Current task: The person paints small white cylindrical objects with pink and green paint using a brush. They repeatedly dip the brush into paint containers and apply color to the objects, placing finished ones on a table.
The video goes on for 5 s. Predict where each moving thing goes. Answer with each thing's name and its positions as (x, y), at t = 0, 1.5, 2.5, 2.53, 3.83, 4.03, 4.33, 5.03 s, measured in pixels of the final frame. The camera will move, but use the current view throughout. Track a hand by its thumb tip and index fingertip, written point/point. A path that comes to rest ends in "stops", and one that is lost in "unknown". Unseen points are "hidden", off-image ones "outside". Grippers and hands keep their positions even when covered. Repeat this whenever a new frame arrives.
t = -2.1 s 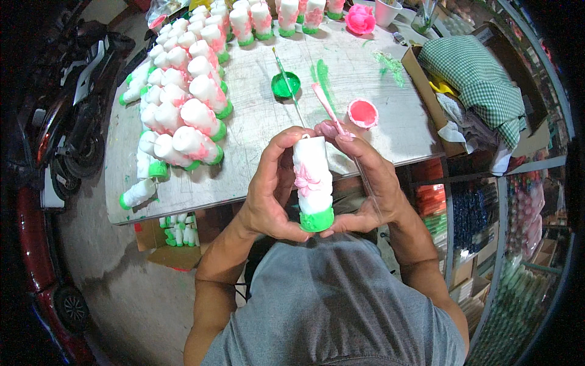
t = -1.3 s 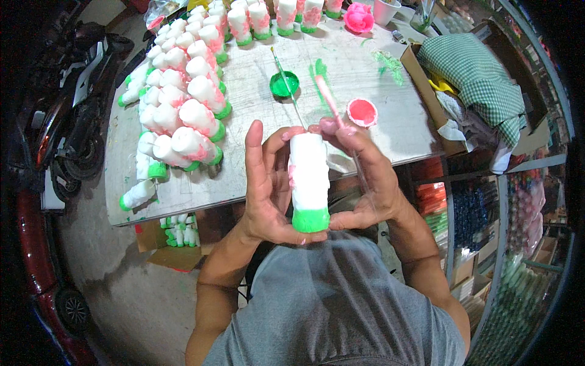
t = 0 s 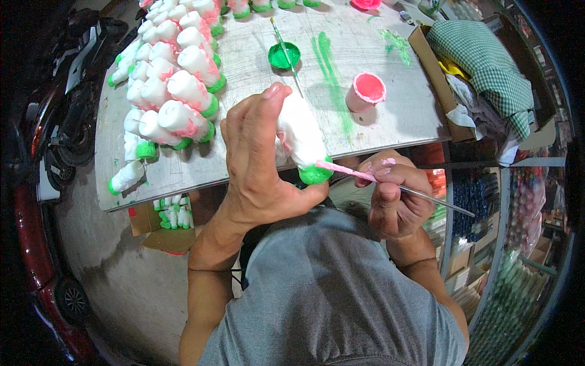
pink paintbrush: (391, 185) (402, 185) (406, 174) (406, 174) (408, 186) (419, 181) (405, 192) (404, 198)
left hand: (310, 160)/(275, 82) (315, 164)/(284, 86) (318, 176)/(256, 82) (318, 177)/(257, 82) (313, 166)/(275, 87) (320, 169)/(276, 89) (325, 171)/(277, 90) (325, 169)/(276, 94)
right hand: (379, 188)/(378, 174) (387, 177)/(383, 171) (405, 178)/(404, 166) (404, 178)/(403, 166) (394, 182)/(402, 173) (415, 182)/(415, 174) (390, 192)/(392, 187) (380, 192)/(389, 185)

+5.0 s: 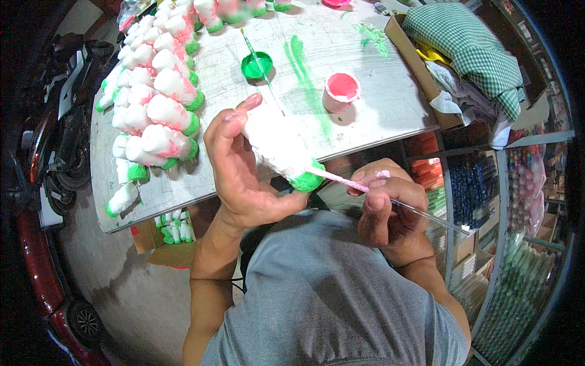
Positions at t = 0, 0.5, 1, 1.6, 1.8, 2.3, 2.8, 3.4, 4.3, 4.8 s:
white candle with green base: (282, 147) (284, 144) (285, 143) (283, 147) (276, 145) (281, 146) (299, 140) (300, 141) (300, 146) (306, 149)
pink paintbrush: (386, 197) (386, 195) (373, 201) (420, 151) (393, 84) (386, 64) (414, 77) (396, 180) (389, 191) (397, 144)
left hand: (305, 175)/(241, 109) (305, 170)/(249, 105) (307, 167)/(250, 108) (306, 190)/(246, 99) (287, 196)/(243, 96) (287, 187)/(250, 94) (313, 180)/(248, 89) (316, 173)/(252, 86) (318, 188)/(249, 87) (317, 187)/(256, 90)
right hand: (360, 193)/(367, 186) (361, 191)/(365, 188) (349, 197)/(358, 191) (403, 142)/(405, 145) (370, 82)/(383, 81) (372, 59)/(378, 63) (391, 77)/(395, 73) (370, 187)/(382, 169) (364, 190)/(371, 178) (394, 145)/(385, 136)

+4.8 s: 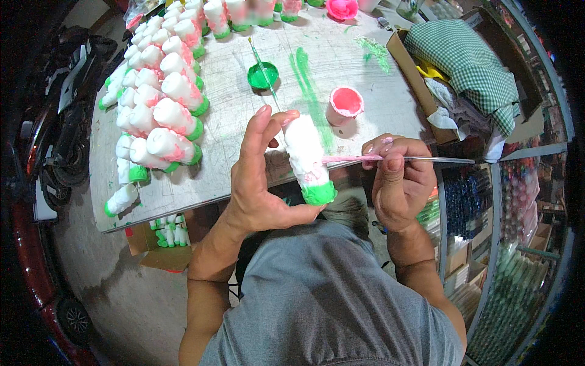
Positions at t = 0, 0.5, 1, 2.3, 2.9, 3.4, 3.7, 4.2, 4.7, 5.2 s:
white candle with green base: (309, 160) (315, 169) (316, 173) (308, 170) stops
pink paintbrush: (395, 158) (391, 152) (399, 150) (387, 192) (393, 163) (394, 161) (399, 153) (399, 183) (395, 179) (393, 183)
left hand: (317, 197)/(265, 101) (322, 211)/(270, 102) (321, 223)/(273, 106) (311, 207)/(271, 113) (321, 214)/(290, 116) (320, 212)/(287, 115) (322, 212)/(286, 118) (317, 209)/(295, 124) (309, 201)/(304, 119) (312, 203)/(304, 121)
right hand: (392, 159)/(384, 150) (388, 151)/(378, 144) (398, 149)/(387, 142) (362, 188)/(366, 180) (383, 161)/(378, 154) (383, 163)/(375, 157) (392, 156)/(381, 148) (386, 184)/(383, 174) (375, 178)/(376, 171) (376, 180)/(377, 173)

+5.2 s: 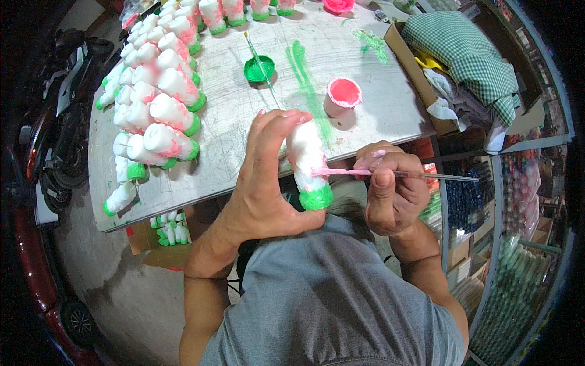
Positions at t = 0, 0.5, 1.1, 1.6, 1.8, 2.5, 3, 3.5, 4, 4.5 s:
pink paintbrush: (394, 174) (395, 165) (374, 213) (395, 150) (387, 201) (381, 214) (395, 172) (396, 167) (403, 171) (387, 203)
left hand: (311, 195)/(301, 111) (315, 197)/(298, 117) (312, 198)/(305, 120) (314, 203)/(308, 123) (314, 203)/(306, 122) (315, 204)/(304, 121) (315, 204)/(305, 121) (317, 202)/(311, 124) (317, 203)/(320, 127) unknown
right hand: (376, 171)/(377, 164) (385, 168)/(378, 159) (341, 221)/(345, 205) (384, 150)/(374, 143) (357, 197)/(359, 182) (348, 222)/(353, 201) (369, 174)/(373, 162) (379, 168)/(373, 163) (381, 170)/(378, 162) (358, 200)/(359, 193)

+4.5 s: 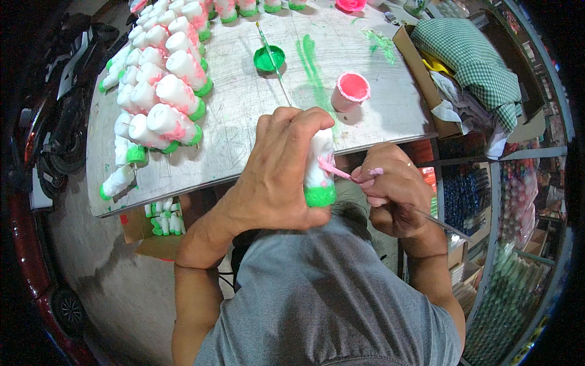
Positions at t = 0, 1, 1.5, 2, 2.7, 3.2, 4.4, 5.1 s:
white candle with green base: (320, 165) (319, 166) (318, 159) (311, 147) (312, 145) (314, 150) (322, 157) (324, 161)
pink paintbrush: (393, 196) (404, 150) (423, 143) (393, 71) (424, 130) (396, 160) (405, 148) (406, 131)
right hand: (364, 192)/(366, 185) (389, 149)/(381, 146) (417, 146)/(412, 135) (372, 76)/(374, 71) (435, 131)/(424, 122) (386, 163)/(384, 147) (400, 146)/(391, 137) (401, 122)/(392, 125)

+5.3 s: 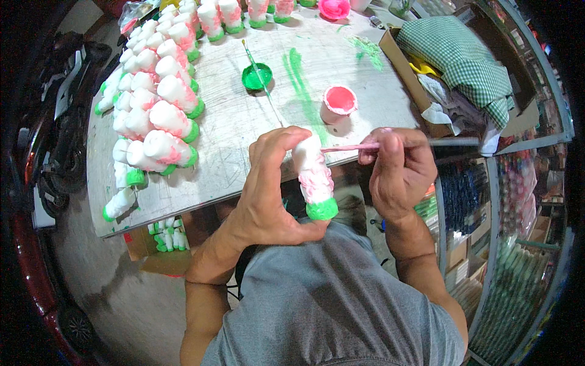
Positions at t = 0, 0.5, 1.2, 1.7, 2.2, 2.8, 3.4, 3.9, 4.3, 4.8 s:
pink paintbrush: (399, 145) (385, 196) (382, 199) (384, 204) (397, 157) (396, 159) (399, 189) (399, 145) (406, 144) (412, 153)
left hand: (320, 212)/(302, 132) (319, 212)/(303, 130) (319, 212)/(314, 134) (316, 212)/(310, 131) (323, 210)/(316, 134) (322, 209)/(313, 132) (323, 209)/(309, 127) (321, 208)/(302, 133) (323, 205)/(302, 131) (318, 205)/(288, 122)
right hand: (388, 143)/(381, 143) (359, 187)/(367, 174) (350, 190)/(362, 181) (353, 195)/(363, 186) (373, 151)/(372, 152) (376, 152)/(375, 154) (373, 183)/(376, 176) (391, 139)/(385, 140) (405, 137)/(396, 137) (429, 150)/(413, 144)

